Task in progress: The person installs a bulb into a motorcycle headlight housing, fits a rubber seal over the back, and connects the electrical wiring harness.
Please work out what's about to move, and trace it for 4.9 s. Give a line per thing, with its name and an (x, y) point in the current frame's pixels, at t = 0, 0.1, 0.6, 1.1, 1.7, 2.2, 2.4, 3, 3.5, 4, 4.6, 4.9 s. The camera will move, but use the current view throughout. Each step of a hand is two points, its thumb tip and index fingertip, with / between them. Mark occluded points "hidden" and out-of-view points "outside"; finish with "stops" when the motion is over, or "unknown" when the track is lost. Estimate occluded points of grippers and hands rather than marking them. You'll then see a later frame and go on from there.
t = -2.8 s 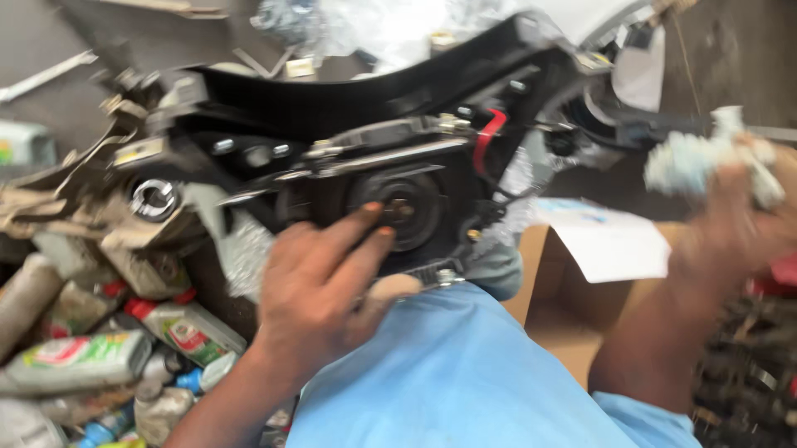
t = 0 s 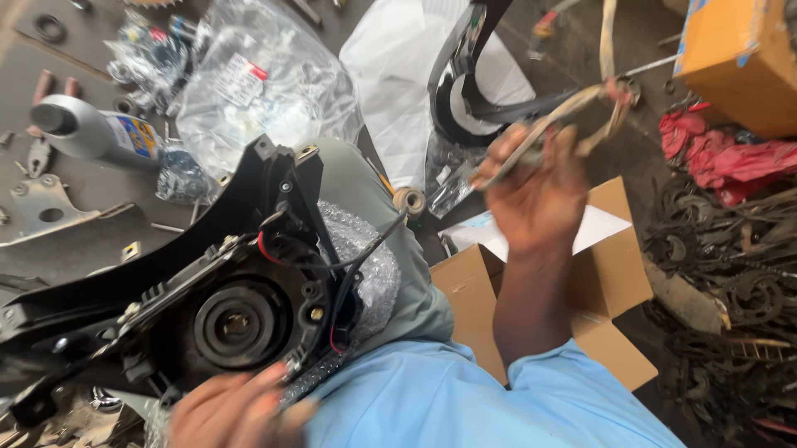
black headlight housing: (205, 299) (197, 310) (176, 321) (176, 321) (176, 321) (176, 321) (149, 332) (201, 304) (185, 299) (189, 298) (198, 294) (199, 287)
dusty beige wiring harness: (579, 106) (561, 146) (302, 297) (262, 319) (220, 308) (222, 322) (237, 310) (253, 295) (313, 326) (316, 331) (309, 339) (330, 329)
left hand: (321, 397)/(267, 387) (379, 383)/(334, 357) (243, 368)/(219, 330) (230, 424)/(162, 393) (188, 391)/(160, 319) (180, 355)/(117, 300) (167, 375)/(132, 353) (233, 413)/(222, 390) (224, 398)/(221, 385) (222, 391)/(223, 384) (228, 392)/(228, 380) (233, 393)/(229, 382)
right hand: (578, 138)/(535, 133) (552, 180)/(513, 161) (321, 342)/(309, 316) (276, 347)/(267, 326) (276, 324)/(235, 318) (292, 380)/(257, 337) (294, 347)/(281, 285) (270, 339)/(249, 299) (286, 300)/(278, 280) (283, 304)/(291, 283) (269, 300)/(279, 290) (284, 291)/(310, 287)

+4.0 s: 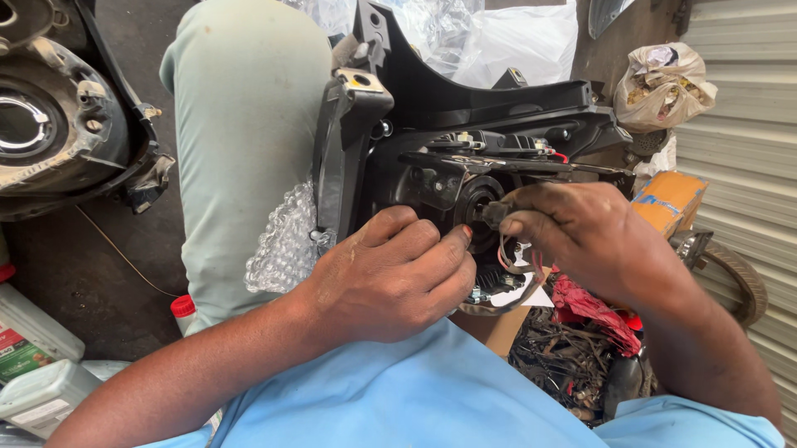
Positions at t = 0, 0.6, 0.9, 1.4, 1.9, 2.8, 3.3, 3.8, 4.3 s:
black headlight housing: (448, 159) (453, 161) (449, 154) (462, 165) (459, 162) (455, 171) (451, 166) (451, 164) (423, 170)
dusty beige wiring harness: (523, 264) (524, 268) (524, 268) (487, 253) (483, 249) (472, 262) (471, 259) (479, 258) (509, 257)
left hand: (455, 269)/(455, 262) (452, 272)/(452, 260) (455, 275)/(453, 263) (437, 255)/(444, 248) (437, 248)/(448, 244) (413, 256)/(420, 259) (434, 263)/(448, 247) (428, 265)/(447, 250) (432, 272)/(459, 247)
right hand: (509, 223)/(508, 209) (506, 213)/(503, 208) (502, 212)/(504, 221) (502, 220)/(495, 228) (488, 229)/(486, 232) (490, 234)/(490, 246) (490, 232)/(487, 240) (504, 250)/(516, 238) (528, 197)/(547, 189)

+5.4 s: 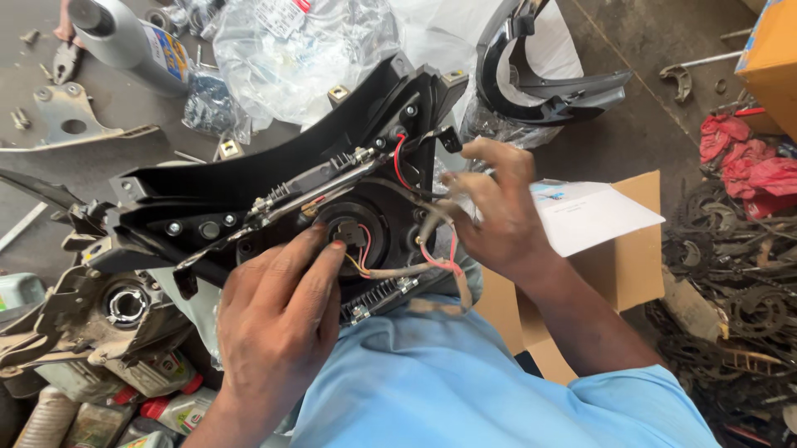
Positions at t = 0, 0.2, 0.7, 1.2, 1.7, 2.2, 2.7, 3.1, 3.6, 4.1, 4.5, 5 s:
black headlight housing: (305, 205) (303, 200) (305, 184) (311, 173) (293, 187) (327, 173) (326, 177) (308, 191) (301, 198) (286, 200) stops
dusty beige wiring harness: (436, 259) (450, 264) (439, 273) (426, 265) (394, 267) (429, 255) (437, 262) (446, 263) (446, 263) (428, 319) stops
black wiring harness with red leads: (430, 193) (430, 193) (430, 193) (526, 178) (529, 170) (539, 120) (526, 113) (493, 125) (426, 140) stops
left hand: (322, 276)/(334, 243) (362, 275)/(375, 230) (382, 262)/(419, 197) (385, 245)/(409, 211) (354, 234)/(370, 203) (337, 251)/(362, 223) (339, 260)/(362, 235) (303, 271)/(320, 261) (269, 279)/(283, 272) (374, 322)/(327, 266) (372, 312)/(313, 257) (373, 326)/(314, 263)
right hand: (450, 208)/(453, 188) (524, 240)/(548, 234) (576, 232)/(539, 259) (542, 170)/(535, 156) (534, 183)/(539, 162) (584, 106)/(579, 95) (561, 105)/(558, 105) (529, 131)/(539, 100) (430, 236)/(408, 210) (350, 262)/(349, 235) (352, 248)/(345, 225) (324, 258)/(334, 238)

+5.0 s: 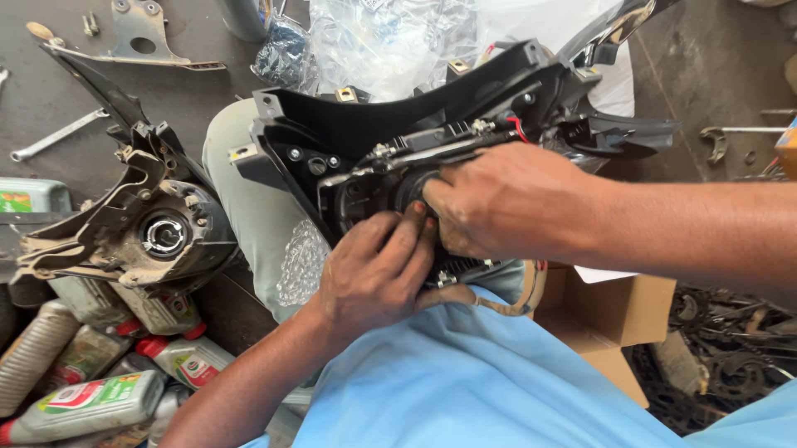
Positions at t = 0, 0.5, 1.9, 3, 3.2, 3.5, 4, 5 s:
black headlight housing: (411, 156) (400, 154) (519, 134) (442, 170) (426, 176) (414, 144) (417, 72) (403, 74)
dusty beige wiring harness: (517, 292) (598, 238) (547, 133) hidden hidden hidden hidden hidden
black wiring harness with red leads: (521, 131) (521, 131) (521, 131) (608, 56) (662, 1) (674, 15) (758, 1) (704, 41)
left hand: (470, 289)/(425, 221) (465, 301)/(420, 221) (520, 250)/(532, 237) (513, 234)/(519, 207) (516, 205)/(518, 161) (483, 64)/(490, 27) (485, 12)/(497, 18) (591, 103)/(569, 76)
right hand: (441, 216)/(454, 199) (651, 224)/(657, 183) (559, 127)/(574, 108) (618, 36)/(637, 25) outside (674, 22)/outside (736, 52)/(768, 6) (710, 60)/(723, 5)

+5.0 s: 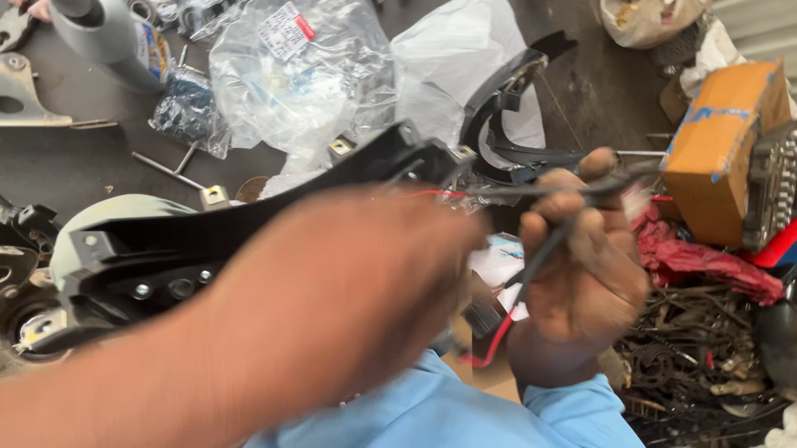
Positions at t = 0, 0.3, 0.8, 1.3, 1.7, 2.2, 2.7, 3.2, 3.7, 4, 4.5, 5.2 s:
black headlight housing: (261, 255) (274, 317) (274, 317) (274, 317) (274, 317) (254, 329) (255, 317) (263, 312) (266, 309) (258, 301) (255, 278) (264, 280)
black wiring harness with red leads: (585, 197) (551, 238) (472, 299) (475, 278) (432, 276) (422, 253) (394, 262) (422, 247) (451, 216) (452, 212) (482, 208) (437, 236)
left hand: (465, 301)/(442, 268) (454, 403)/(450, 332) (391, 373)/(402, 352) (348, 376)/(339, 354) outside (147, 392)/(95, 315) (169, 341)/(90, 307) (177, 330)/(93, 304) (171, 327)/(104, 294) (146, 339)/(115, 291) (141, 369)/(123, 306) (153, 376)/(129, 314)
right hand: (590, 220)/(599, 165) (568, 259)/(572, 228) (413, 394)/(451, 345) (399, 362)/(392, 343) (360, 354)/(345, 324) (373, 336)/(349, 300) (374, 344)/(312, 305) (365, 328)/(364, 302) (404, 300)/(409, 292) (398, 293)/(399, 282) (430, 280)/(427, 259) (419, 307)/(371, 289)

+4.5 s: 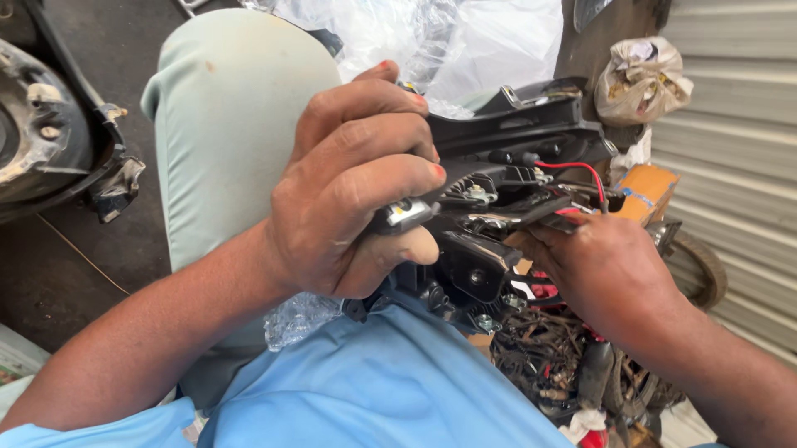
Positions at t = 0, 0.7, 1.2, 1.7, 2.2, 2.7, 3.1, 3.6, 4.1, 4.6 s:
black headlight housing: (479, 193) (489, 198) (477, 195) (480, 198) (475, 202) (471, 154) (457, 187) (487, 276) (452, 257) (512, 360)
black wiring harness with red leads: (600, 205) (590, 216) (573, 215) (567, 213) (568, 195) (550, 184) (551, 225) (553, 333) (551, 347) (584, 391)
left hand: (444, 255)/(436, 170) (459, 268)/(447, 183) (448, 270)/(437, 178) (457, 273)/(440, 183) (378, 242)/(406, 96) (398, 260)/(413, 85) (397, 212)/(407, 87) (319, 304)/(350, 117) outside (566, 447)/(638, 440)
right hand: (529, 251)/(523, 231) (542, 274)/(515, 243) (549, 295)/(526, 266) (537, 295)/(535, 289) (525, 247)/(521, 249) (505, 235)/(506, 241) (526, 245)/(536, 243) (548, 269)/(583, 241) (569, 299)/(587, 294) (639, 380)/(644, 373)

